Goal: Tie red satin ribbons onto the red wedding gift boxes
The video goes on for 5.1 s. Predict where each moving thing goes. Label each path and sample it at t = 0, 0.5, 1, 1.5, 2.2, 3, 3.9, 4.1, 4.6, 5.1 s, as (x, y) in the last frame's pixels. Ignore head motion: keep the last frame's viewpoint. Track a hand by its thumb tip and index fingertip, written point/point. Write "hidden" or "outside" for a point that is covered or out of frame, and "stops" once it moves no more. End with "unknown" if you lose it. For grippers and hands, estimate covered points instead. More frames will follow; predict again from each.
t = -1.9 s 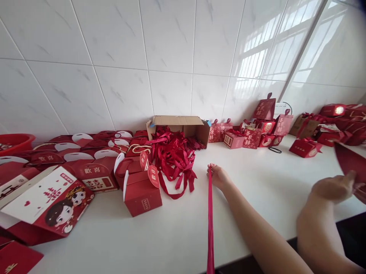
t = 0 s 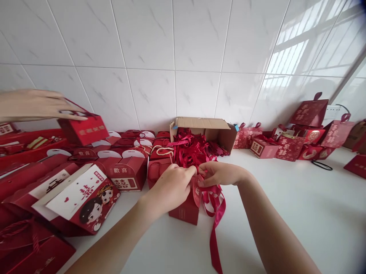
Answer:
small red gift box with rounded flaps: (185, 204) (184, 205) (185, 199) (185, 200) (188, 200) (188, 206) (192, 206) (186, 203) (187, 208) (192, 238)
red satin ribbon: (218, 213) (219, 214) (220, 211) (215, 189) (215, 196) (212, 205) (214, 207) (193, 183) (191, 189) (191, 211)
left hand: (184, 184)/(193, 184) (188, 180)/(196, 176) (181, 156)/(178, 153) (175, 179)/(162, 187) (180, 180)/(180, 181) (171, 188)/(179, 186) (178, 166)/(172, 171) (132, 127)/(127, 130) (178, 181)/(177, 180) (176, 213)/(169, 221)
right hand: (200, 187)/(206, 181) (196, 186)/(201, 180) (185, 173)/(187, 173) (240, 140)/(237, 145) (199, 162)/(204, 172) (184, 184)/(188, 189) (183, 180)/(191, 186) (200, 162)/(203, 169) (206, 189)/(207, 193) (211, 210)/(214, 216)

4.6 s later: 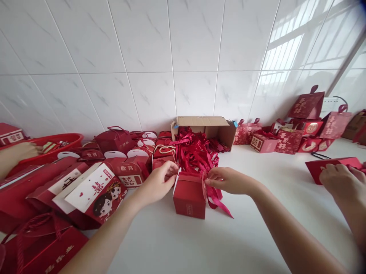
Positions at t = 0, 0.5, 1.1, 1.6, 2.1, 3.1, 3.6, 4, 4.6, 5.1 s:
small red gift box with rounded flaps: (190, 196) (195, 221) (198, 217) (196, 217) (196, 218) (196, 218) (196, 218) (194, 230) (194, 237) (199, 240)
red satin ribbon: (193, 180) (193, 199) (197, 197) (197, 204) (187, 201) (194, 196) (195, 197) (192, 205) (194, 208) (199, 210)
left hand: (181, 173)/(180, 173) (180, 200)/(174, 209) (178, 200)/(169, 214) (175, 206)/(164, 219) (158, 215)/(161, 208) (159, 197)/(165, 201) (148, 178)/(161, 177) (160, 142)/(169, 140) (168, 123)/(178, 122) (163, 125)/(171, 123)
right hand: (207, 180)/(208, 184) (212, 197)/(215, 203) (217, 198)/(222, 202) (219, 206)/(227, 207) (232, 186)/(230, 192) (240, 178)/(233, 180) (233, 171)/(234, 178) (225, 143)/(223, 151) (228, 142)/(221, 150) (234, 138)/(228, 144)

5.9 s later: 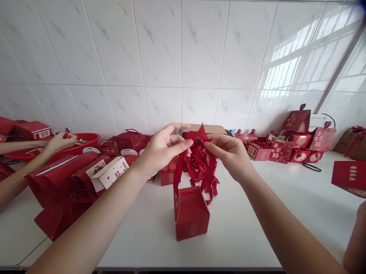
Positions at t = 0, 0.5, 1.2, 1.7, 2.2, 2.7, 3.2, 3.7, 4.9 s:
red satin ribbon: (194, 148) (191, 157) (184, 166) (193, 179) (193, 198) (193, 198) (189, 199) (191, 200) (200, 198)
left hand: (195, 141)/(192, 130) (195, 155)/(195, 138) (189, 150)/(194, 146) (155, 169)/(142, 145) (139, 203)/(138, 185) (171, 199)/(173, 194) (184, 200)/(184, 193) (187, 201)/(182, 205) (184, 195)/(176, 186)
right hand: (205, 143)/(202, 140) (198, 151)/(189, 152) (201, 160)/(189, 158) (231, 173)/(228, 176) (244, 194)/(243, 198) (213, 199)/(211, 180) (195, 212)/(190, 183) (202, 202)/(210, 208) (219, 188)/(224, 206)

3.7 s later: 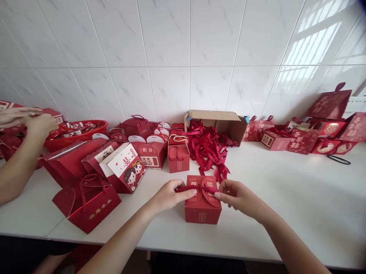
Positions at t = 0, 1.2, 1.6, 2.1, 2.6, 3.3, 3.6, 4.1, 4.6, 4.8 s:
red satin ribbon: (201, 189) (212, 188) (219, 179) (210, 180) (203, 187) (198, 181) (200, 182) (209, 182) stops
left hand: (197, 190)/(191, 193) (194, 184)/(185, 174) (213, 176)/(210, 168) (209, 175)/(203, 167) (198, 182)/(203, 179) (193, 181)/(182, 194) (198, 174)/(190, 189) (216, 160)/(215, 171) (205, 185)/(203, 177) (199, 180)/(194, 182)
right hand: (214, 192)/(222, 198) (234, 179)/(239, 197) (233, 177)/(233, 196) (206, 186)/(207, 194) (208, 186)/(199, 188) (205, 184)/(203, 191) (203, 186)/(203, 195) (202, 193)/(213, 199) (205, 183)/(211, 199) (206, 183)/(208, 198)

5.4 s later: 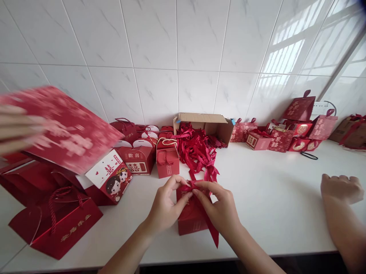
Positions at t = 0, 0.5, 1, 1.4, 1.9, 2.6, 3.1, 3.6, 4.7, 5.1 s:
small red gift box with rounded flaps: (193, 212) (193, 212) (192, 213) (192, 212) (192, 213) (191, 214) (193, 215) (197, 219) (196, 215) (198, 214)
red satin ribbon: (193, 188) (193, 189) (193, 189) (193, 188) (193, 190) (195, 190) (198, 194) (200, 196) (191, 199) (193, 200)
left hand: (190, 191)/(187, 190) (190, 189)/(187, 186) (191, 190)/(187, 187) (192, 192)/(190, 184) (188, 194)/(192, 178) (189, 192)/(191, 177) (193, 196)/(195, 194) (196, 198)/(202, 201) (190, 185)/(189, 191) (189, 197)/(190, 196)
right hand: (196, 191)/(193, 188) (196, 193)/(194, 196) (197, 192)/(194, 189) (197, 192)/(191, 193) (196, 191)/(195, 195) (191, 191)/(195, 203) (196, 188)/(194, 199) (213, 194)/(204, 184) (208, 199)/(188, 203) (206, 199)/(189, 204)

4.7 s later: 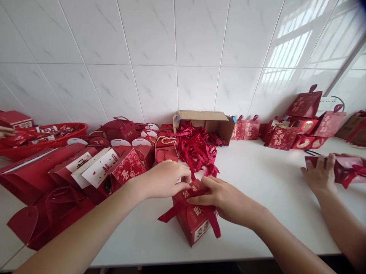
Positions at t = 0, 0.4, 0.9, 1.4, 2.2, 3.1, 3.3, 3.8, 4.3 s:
red satin ribbon: (189, 199) (191, 200) (191, 201) (191, 199) (195, 197) stops
left hand: (188, 185)/(187, 191) (187, 197)/(188, 196) (194, 199)/(188, 198) (196, 192)/(186, 194) (200, 196)/(195, 194) (198, 198)/(192, 198) (200, 204)/(193, 193) (200, 196)/(190, 196) (201, 196)/(187, 198)
right hand: (207, 198)/(186, 203) (205, 199)/(187, 204) (205, 201)/(187, 211) (207, 200)/(187, 212) (209, 191)/(197, 183) (218, 185)/(209, 193) (218, 187)/(209, 192) (204, 186)/(218, 197) (211, 187)/(217, 199)

